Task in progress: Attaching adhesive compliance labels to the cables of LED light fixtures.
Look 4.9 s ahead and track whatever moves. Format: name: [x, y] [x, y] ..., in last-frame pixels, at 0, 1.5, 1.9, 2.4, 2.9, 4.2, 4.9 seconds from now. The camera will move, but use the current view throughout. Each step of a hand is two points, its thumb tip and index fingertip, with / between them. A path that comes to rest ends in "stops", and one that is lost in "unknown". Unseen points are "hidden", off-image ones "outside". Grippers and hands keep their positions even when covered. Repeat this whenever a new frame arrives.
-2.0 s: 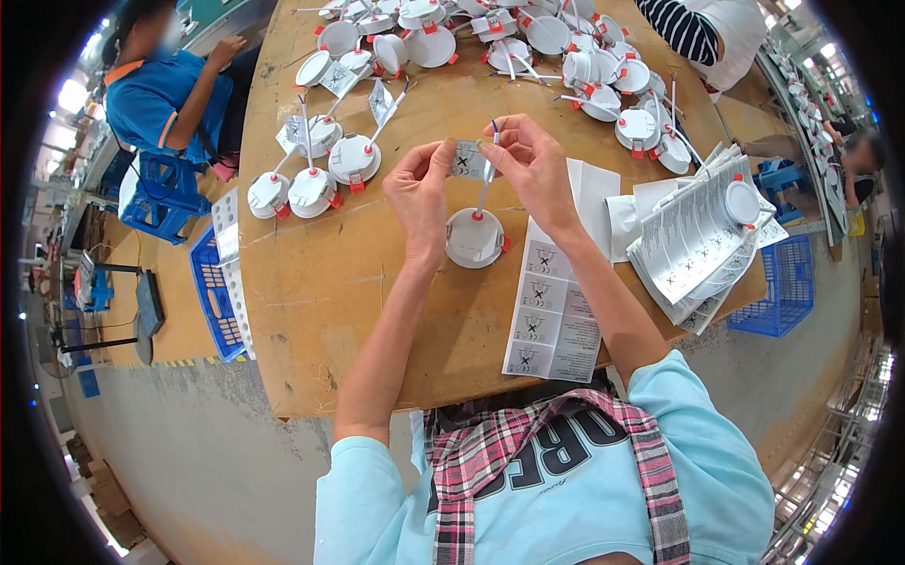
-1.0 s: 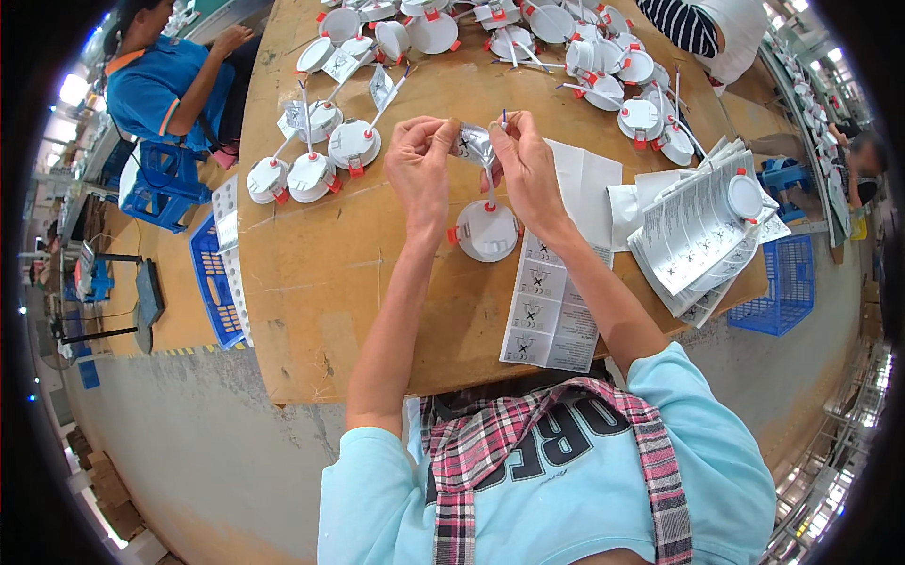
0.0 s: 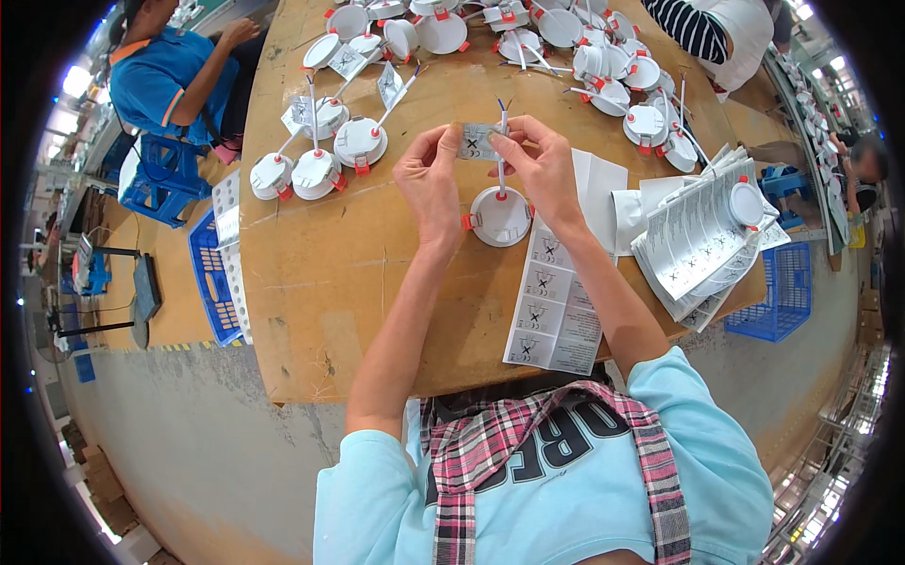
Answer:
white round LED downlight with red clips: [499, 216] [492, 220] [495, 219] [497, 219] [498, 218] [504, 215] [518, 203]
left hand: [453, 126]/[459, 129] [488, 128]/[490, 133] [480, 129]/[483, 129] [480, 138]/[482, 135] [481, 134]/[487, 132] [480, 134]/[482, 135] [466, 131]/[473, 132]
right hand: [494, 140]/[493, 137] [513, 117]/[517, 125] [511, 120]/[520, 125] [503, 126]/[508, 129] [508, 124]/[507, 128] [518, 117]/[510, 132] [496, 137]/[497, 128]

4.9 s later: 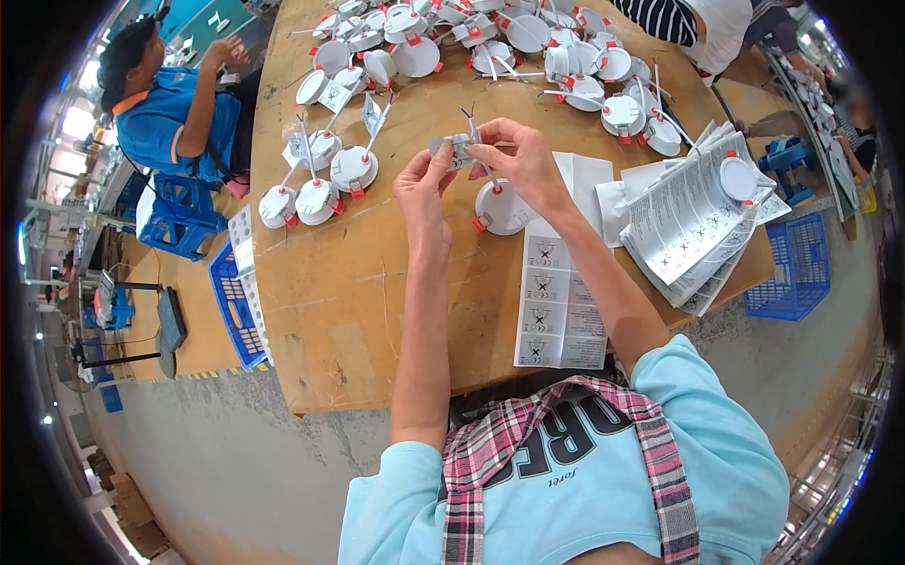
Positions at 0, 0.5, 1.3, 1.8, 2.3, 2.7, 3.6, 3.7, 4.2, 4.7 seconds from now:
white round LED downlight with red clips: [502, 208] [492, 199] [465, 235] [483, 214] [470, 221] [472, 226] [456, 228] [459, 230] [477, 232] [463, 227]
folded silver compliance label: [452, 151] [464, 128] [483, 144] [462, 125] [449, 148] [452, 151] [443, 155] [446, 154] [457, 156] [437, 155]
left hand: [444, 146]/[452, 147] [478, 150]/[478, 146] [478, 170]/[490, 181] [486, 158]/[488, 162] [442, 144]/[447, 142] [442, 143]/[449, 146] [425, 147]/[433, 150] [432, 148]/[439, 152] [439, 149]/[446, 152] [466, 224]/[458, 204]
right hand: [473, 148]/[474, 140] [493, 125]/[485, 126] [504, 118]/[497, 118] [486, 131]/[489, 141] [472, 151]/[473, 153] [469, 151]/[464, 152] [473, 151]/[475, 154] [466, 160]/[470, 165] [476, 159]/[480, 167] [451, 149]/[453, 158]

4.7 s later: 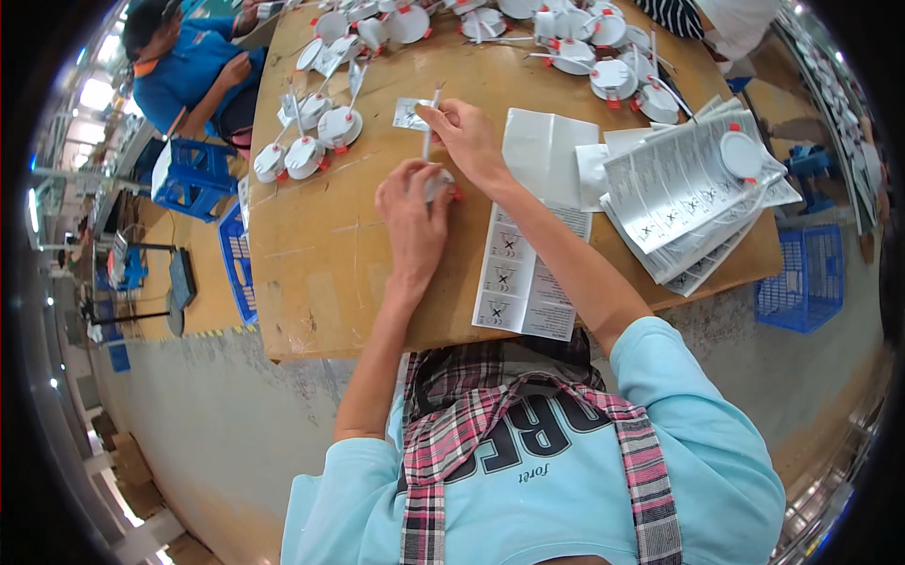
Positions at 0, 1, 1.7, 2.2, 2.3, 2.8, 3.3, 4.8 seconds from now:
white round LED downlight with red clips: [434, 185] [342, 165] stops
folded silver compliance label: [412, 114] hidden [346, 97] stops
white round LED downlight with red clips: hidden hidden [459, 133] [465, 143] [457, 142] [461, 160] [436, 150] [426, 154]
left hand: [437, 182]/[429, 162] outside/[453, 2] [420, 67]/[423, 65] [461, 143]/[445, 117] [454, 142]/[437, 116] [452, 163]/[447, 133] [429, 159]/[421, 126] [668, 178]/[640, 150]
right hand: [426, 109]/[431, 119] [520, 59]/[503, 60] [450, 104]/[460, 109] [465, 110]/[475, 113] [471, 100]/[480, 100] [475, 85]/[469, 93] [498, 54]/[490, 56] [720, 227]/[736, 212]

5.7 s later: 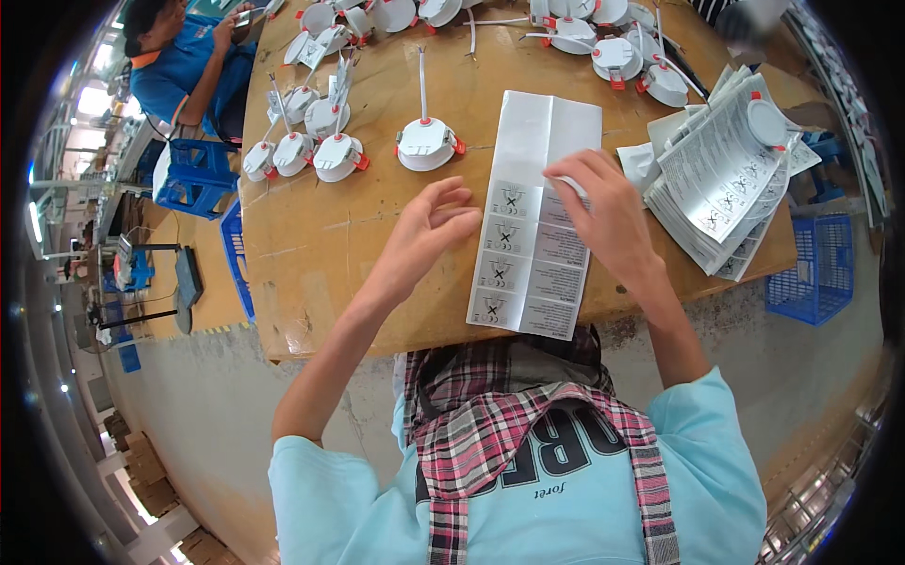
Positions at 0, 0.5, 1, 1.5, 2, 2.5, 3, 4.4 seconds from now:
backing sheet of silver labels: [537, 215] [543, 208] [545, 199] [540, 193] [542, 194] [528, 202] [565, 218] [565, 218]
silver compliance label strip: [526, 202] [526, 202] [523, 193] [517, 193] [519, 196] [681, 122] [522, 151] [472, 108]
left hand: [477, 216]/[461, 182] [514, 162]/[514, 176] [504, 155]/[500, 147] [496, 163]/[478, 131] [493, 160]/[478, 135] [479, 170]/[471, 136] [487, 150]/[486, 119] [387, 159]/[389, 134]
right hand: [568, 182]/[565, 175] [545, 174]/[545, 171] [516, 184]/[523, 169] [513, 182]/[526, 172] [514, 185]/[525, 174] [710, 103]/[704, 80] [503, 113]/[512, 96] [474, 96]/[476, 105]

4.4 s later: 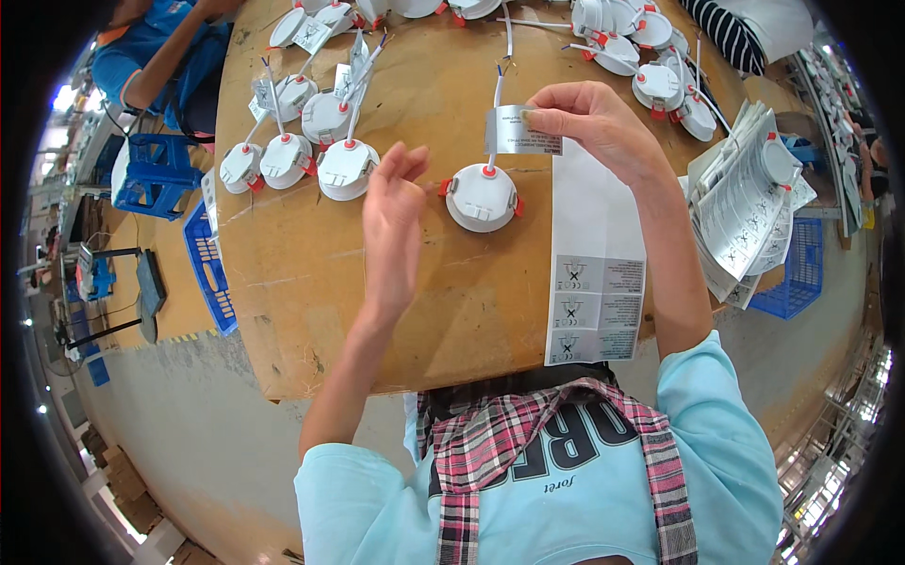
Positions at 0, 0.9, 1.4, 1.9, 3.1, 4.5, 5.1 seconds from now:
white round LED downlight with red clips: [481, 198] [481, 198] [481, 198] [481, 198] [481, 198] [488, 222] [485, 227]
silver compliance label strip: [520, 130] [494, 122] [499, 122] [501, 123] [501, 116] [527, 130] [510, 155]
left hand: [425, 186]/[410, 146] [465, 107]/[467, 111] [472, 103]/[475, 108] [475, 104]/[478, 108] [480, 101]/[474, 107] [487, 208]/[421, 146] [469, 130]/[480, 133]
right hand: [528, 118]/[519, 124] [528, 120]/[525, 122] [533, 116]/[527, 117] [537, 117]/[531, 114] [536, 111]/[536, 106] [598, 119]/[557, 108] [555, 155]/[538, 146]

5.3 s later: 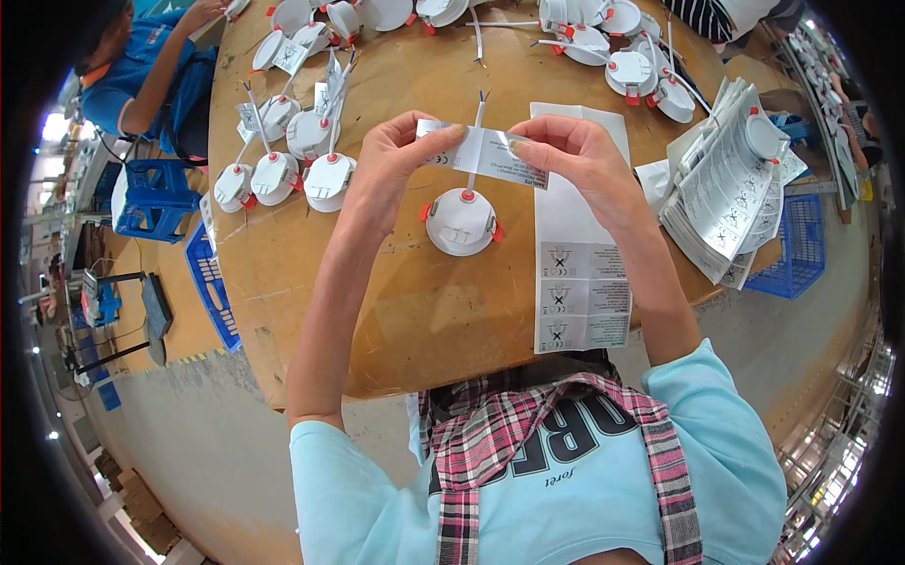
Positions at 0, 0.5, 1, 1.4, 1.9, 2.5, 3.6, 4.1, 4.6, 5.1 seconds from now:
white round LED downlight with red clips: [460, 222] [463, 221] [463, 221] [463, 221] [463, 221] [466, 215] [472, 214] [479, 211] [479, 217] [478, 224]
silver compliance label strip: [481, 151] [482, 144] [480, 143] [482, 143] [480, 142] [468, 137] [483, 140] [486, 139] [488, 144] [480, 161]
left hand: [455, 132]/[451, 136] [462, 124]/[453, 132] [459, 123]/[452, 130] [458, 125]/[452, 132] [453, 123]/[453, 128] [454, 120]/[459, 122] [491, 195]/[442, 145] [500, 207]/[465, 183] [449, 178]/[437, 161] [494, 134]/[521, 114]
right hand: [519, 146]/[508, 143] [516, 140]/[507, 139] [514, 139]/[506, 136] [516, 139]/[508, 136] [514, 141]/[510, 135] [524, 123]/[529, 109] [485, 115]/[492, 129] [492, 119]/[499, 139] [497, 123]/[505, 135] [496, 154]/[499, 151]

